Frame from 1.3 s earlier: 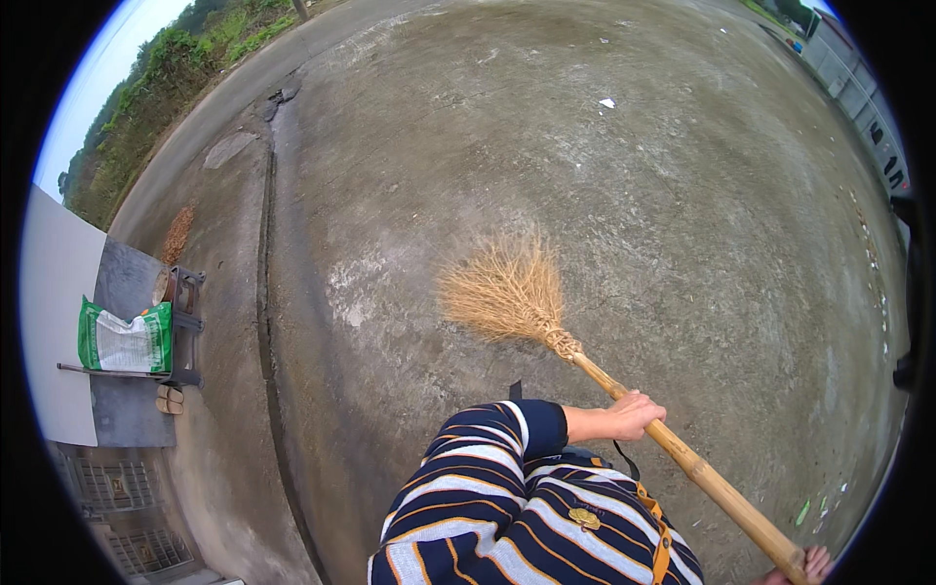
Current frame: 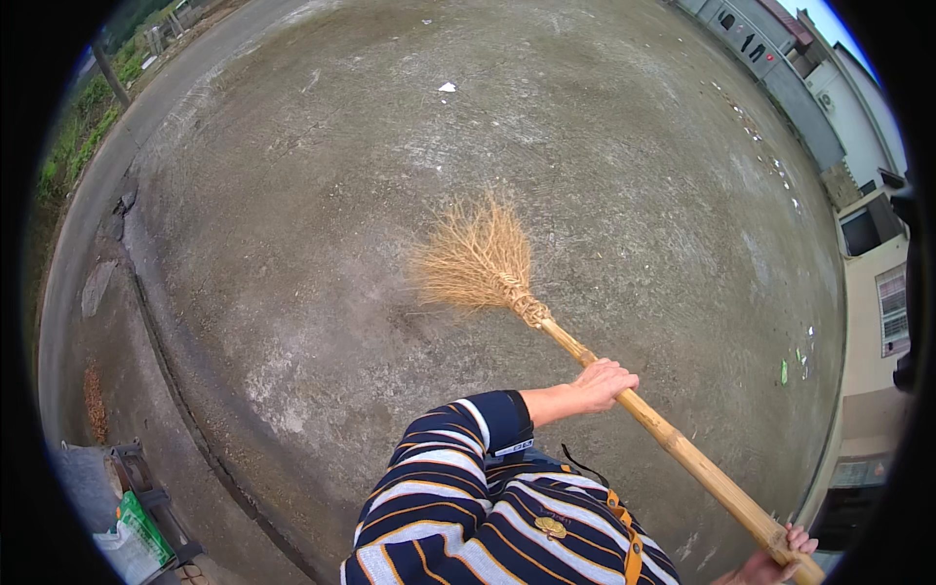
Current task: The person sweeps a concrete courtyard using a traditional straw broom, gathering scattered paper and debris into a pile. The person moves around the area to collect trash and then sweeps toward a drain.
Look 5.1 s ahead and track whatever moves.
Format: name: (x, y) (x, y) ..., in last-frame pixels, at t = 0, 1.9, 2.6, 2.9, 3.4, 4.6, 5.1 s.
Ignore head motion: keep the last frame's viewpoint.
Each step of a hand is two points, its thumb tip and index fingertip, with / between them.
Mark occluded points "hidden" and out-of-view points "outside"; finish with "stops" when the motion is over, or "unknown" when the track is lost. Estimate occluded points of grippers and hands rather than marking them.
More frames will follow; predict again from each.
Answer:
straw broom with bamboo handle: (567, 344) (395, 250) (279, 264) (366, 153) (335, 221) (301, 116) (371, 95)
left hand: (615, 390)/(626, 387) (470, 264)/(474, 252) (356, 285)/(357, 275) (444, 192)/(446, 184) (389, 219)/(395, 207) (362, 138)/(366, 130) (407, 98)/(408, 91)
right hand: (798, 554)/(800, 547) (714, 152)/(711, 158) (450, 95)/(467, 96) (505, 152)/(538, 151) unknown

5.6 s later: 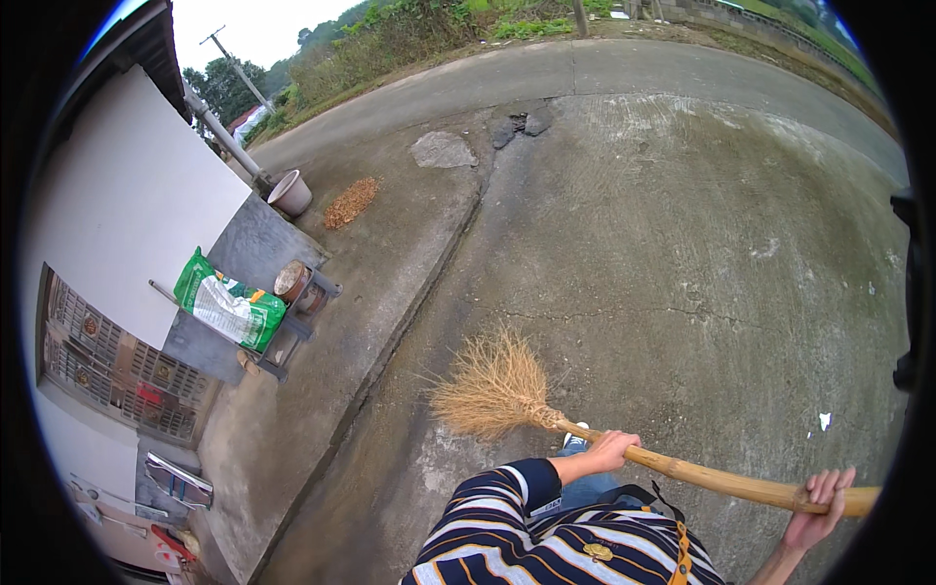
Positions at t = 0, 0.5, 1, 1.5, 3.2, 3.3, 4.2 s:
straw broom with bamboo handle: (578, 430) (601, 373) (722, 337) (570, 271) (386, 135) (377, 127) (375, 92)
left hand: (623, 455)/(633, 450) (654, 421)/(666, 417) (747, 390)/(754, 387) (633, 269)/(629, 265) (406, 121)/(404, 121) (396, 115)/(393, 115) (393, 111)/(394, 108)
right hand: (836, 494)/(834, 492) (887, 389)/(883, 400) unknown

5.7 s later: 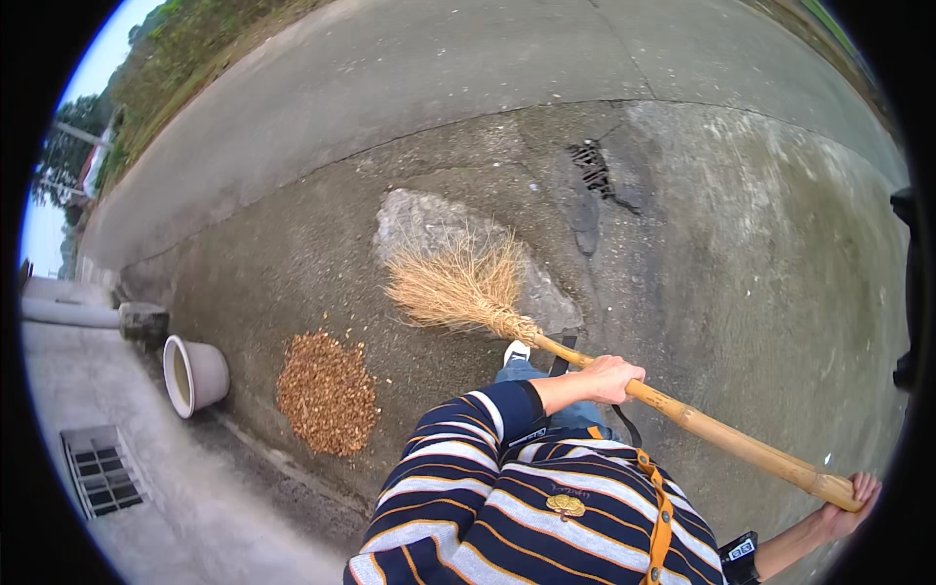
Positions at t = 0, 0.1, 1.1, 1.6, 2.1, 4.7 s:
straw broom with bamboo handle: (563, 352) (510, 372) (372, 245) (328, 332) (364, 309) (765, 316)
left hand: (628, 397)/(635, 390) (579, 390)/(584, 382) (471, 245)/(480, 238) (394, 314)/(399, 306) (425, 294)/(421, 290) (752, 380)/(760, 387)

